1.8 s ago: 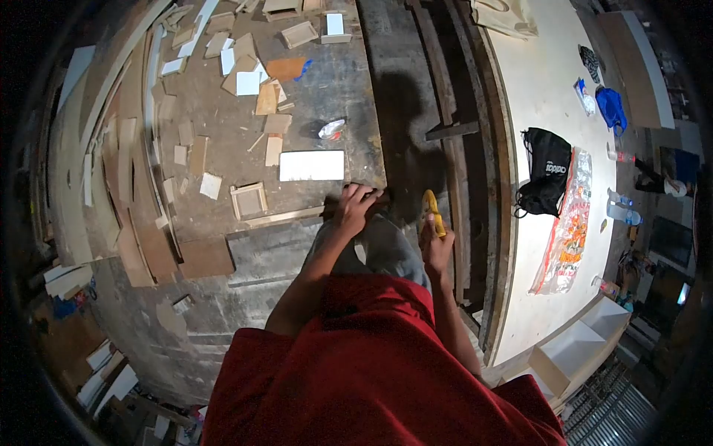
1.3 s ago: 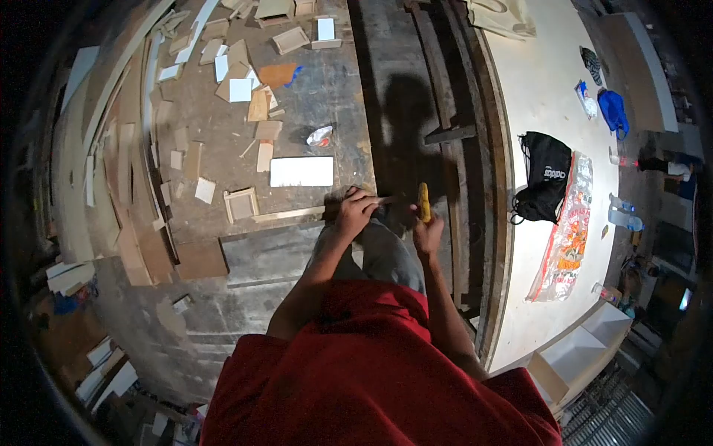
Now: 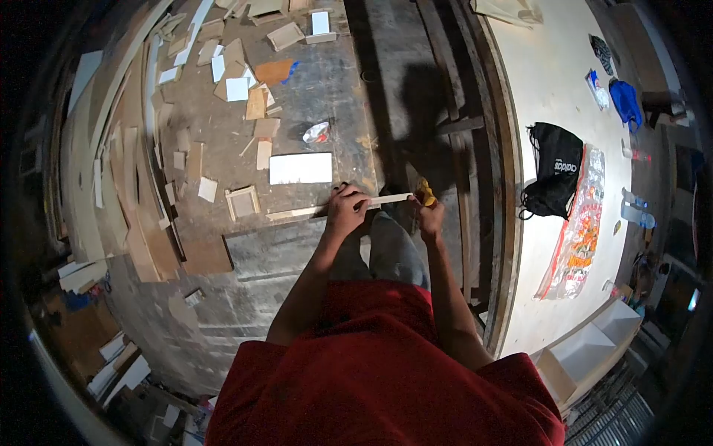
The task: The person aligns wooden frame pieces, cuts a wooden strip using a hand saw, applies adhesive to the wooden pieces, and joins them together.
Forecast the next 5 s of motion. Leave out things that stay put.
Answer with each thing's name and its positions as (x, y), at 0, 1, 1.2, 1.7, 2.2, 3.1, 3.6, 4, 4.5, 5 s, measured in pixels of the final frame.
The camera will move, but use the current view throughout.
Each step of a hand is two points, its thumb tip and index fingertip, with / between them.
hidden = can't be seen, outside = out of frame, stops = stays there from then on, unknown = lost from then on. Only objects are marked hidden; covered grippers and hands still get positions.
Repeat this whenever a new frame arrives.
hand saw with yellow handle: (423, 190) (443, 196) (440, 210) (391, 218) (384, 207) (381, 212) (384, 208) (381, 207) (381, 206) (382, 212)
left hand: (369, 201)/(368, 198) (371, 204)/(367, 201) (366, 203)/(365, 201) (363, 203)/(363, 198) (362, 205)/(365, 202) (372, 179)/(363, 163) (368, 177)/(359, 164) stops
right hand: (413, 193)/(417, 193) (434, 210)/(434, 209) (432, 232)/(429, 233) (388, 256)/(390, 246) (381, 237)/(380, 233) (378, 243)/(378, 242) (382, 246)/(381, 235) (383, 239)/(381, 232) (381, 240)/(378, 232) (381, 246)/(381, 240)

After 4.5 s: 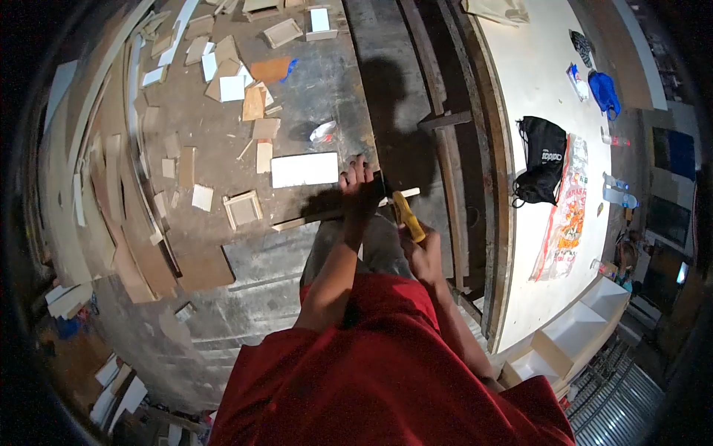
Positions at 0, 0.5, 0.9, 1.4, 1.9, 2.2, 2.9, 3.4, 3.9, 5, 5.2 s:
hand saw with yellow handle: (401, 204) (403, 210) (404, 213) (404, 212) (406, 203) (406, 208) (448, 202) (400, 192) (393, 194) (438, 207) (436, 227)
long thin wooden strip: (346, 211) (347, 210) (347, 210) (347, 210) (347, 210) (347, 211) (347, 210) (346, 211) (331, 214) (327, 214) (326, 217)
short wooden strip piece: hidden hidden hidden hidden hidden hidden hidden hidden (394, 187) (437, 201) (437, 219)
left hand: (375, 176)/(366, 165) (374, 173)/(364, 162) (375, 171)/(366, 161) (373, 173)/(365, 164) (375, 175)/(365, 165) (375, 174)/(366, 165) (373, 176)/(369, 166) (376, 177)/(371, 166) (378, 176)/(372, 166) (327, 226)/(326, 211) (310, 230)/(319, 216)
right hand: (405, 237)/(399, 229) (405, 243)/(402, 237) (406, 244)/(404, 241) (406, 233)/(406, 238) (411, 241)/(406, 231) (412, 246)/(405, 235) (437, 209)/(432, 214) (398, 195)/(399, 200) (396, 195)/(392, 197) (430, 212)/(429, 213) (429, 229)/(428, 230)

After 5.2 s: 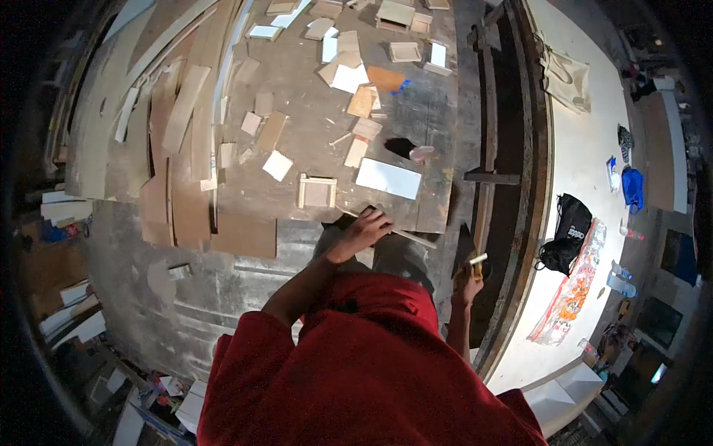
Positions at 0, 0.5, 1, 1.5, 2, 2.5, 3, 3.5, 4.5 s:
hand saw with yellow handle: (476, 265) (451, 291) (434, 311) (345, 239) (323, 138) (328, 138) (330, 141) (327, 139) (321, 138)
long thin wooden strip: (387, 227) (301, 233) (222, 175) (219, 180) stops
short wooden strip piece: (478, 259) (456, 282) (437, 303) (326, 272) (278, 218) (293, 205) (296, 203) (294, 199) (247, 222)
left hand: (382, 232)/(395, 223) (261, 219)/(264, 214) (203, 180)/(199, 163) (288, 290)/(293, 265) (260, 214)/(260, 213) (281, 199)/(278, 196) (282, 196)/(278, 191) (283, 195)/(278, 192) (222, 221)/(222, 220)
right hand: (469, 266)/(468, 266) (445, 292)/(441, 292) (414, 325)/(427, 319) (335, 295)/(337, 293) (344, 168)/(338, 170) (356, 165)/(344, 168) (347, 167)/(343, 167) (340, 170)/(345, 166) (336, 182)/(353, 194)

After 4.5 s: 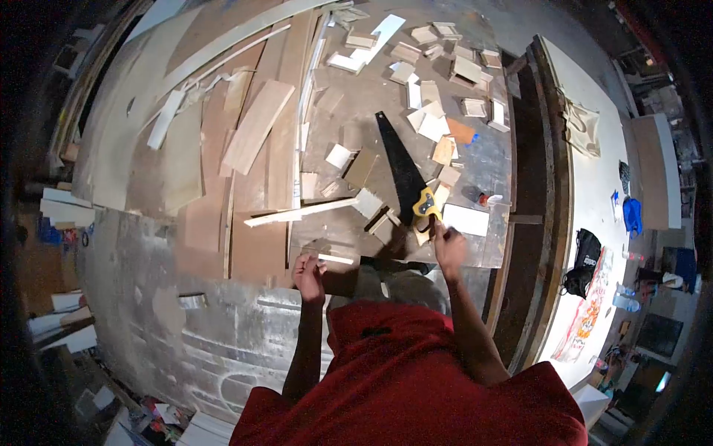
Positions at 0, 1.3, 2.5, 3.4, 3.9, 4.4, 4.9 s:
long thin wooden strip: (302, 211) (460, 273) (492, 259) (484, 260) (481, 258) (475, 249) hidden
short wooden strip piece: (334, 259) (327, 238) stops
short wooden strip piece: hidden hidden hidden hidden hidden (532, 256) (490, 259)
left hand: (312, 256)/(311, 255) (469, 261)/(470, 250) (511, 261)/(512, 257) (505, 261)/(509, 255) (505, 257)/(507, 255) (501, 255)/(502, 251) (477, 270)/(476, 266)
right hand: (436, 224)/(444, 235) (484, 280)/(481, 275) (519, 261)/(519, 260) (508, 262)/(507, 259) (513, 261)/(514, 258) (542, 248)/(537, 248) (503, 253)/(498, 251)

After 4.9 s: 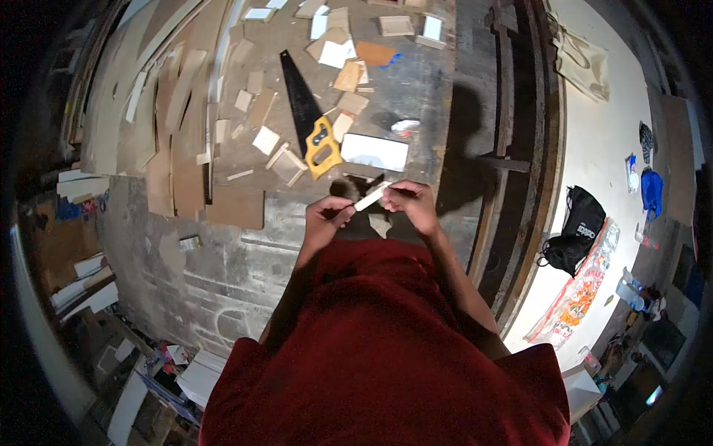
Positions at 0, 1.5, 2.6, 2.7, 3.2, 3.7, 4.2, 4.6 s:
short wooden strip piece: (371, 197) (277, 176) stops
left hand: (351, 210)/(351, 205) (261, 167)/(262, 163) (262, 169)/(258, 164) (261, 168)/(257, 163) (261, 167)/(257, 162) (261, 166)/(257, 161) (262, 168)/(257, 162) (246, 169)/(242, 160)
right hand: (388, 192)/(385, 188) (289, 189)/(292, 196) (283, 187)/(285, 192) (284, 188)/(285, 191) (284, 189)/(288, 192) (280, 185)/(286, 192) (280, 183)/(286, 193) (282, 186)/(293, 194)

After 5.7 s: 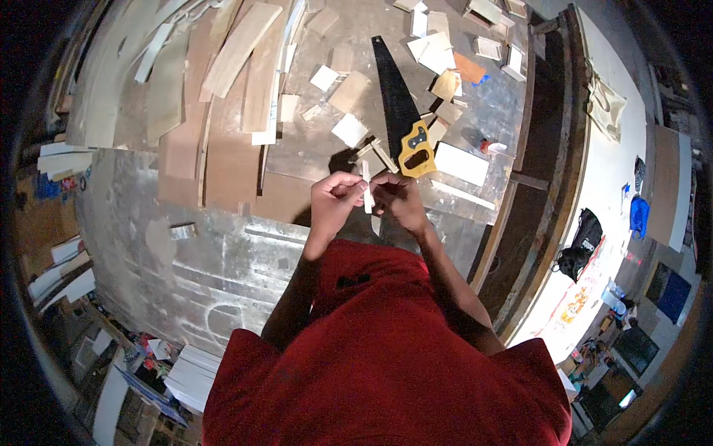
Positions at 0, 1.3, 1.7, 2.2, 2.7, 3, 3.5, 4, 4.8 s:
long thin wooden strip: (462, 194) (462, 194) (462, 194) (455, 192) (464, 195) (396, 184) (387, 188) (389, 194) (383, 216)
short wooden strip piece: (367, 184) (403, 189) (336, 165) (310, 165) (359, 180) (404, 196) (362, 182) (370, 201) (403, 237)
short wooden strip piece: (369, 197) (400, 201) hidden hidden hidden hidden hidden hidden hidden
left hand: (363, 184)/(362, 180) (390, 183)/(391, 178) (325, 157)/(326, 156) (299, 156)/(298, 157) (343, 173)/(343, 166) (384, 182)/(383, 174) (346, 178)/(343, 167) (351, 184)/(351, 175) (365, 231)/(365, 216)
right hand: (373, 191)/(370, 189) (403, 199)/(403, 201) (458, 211)/(459, 202) (490, 208)/(492, 200) (483, 237)/(482, 234) (433, 220)/(433, 214) (427, 227)/(425, 220) (437, 232)/(434, 222) (427, 247)/(430, 230)

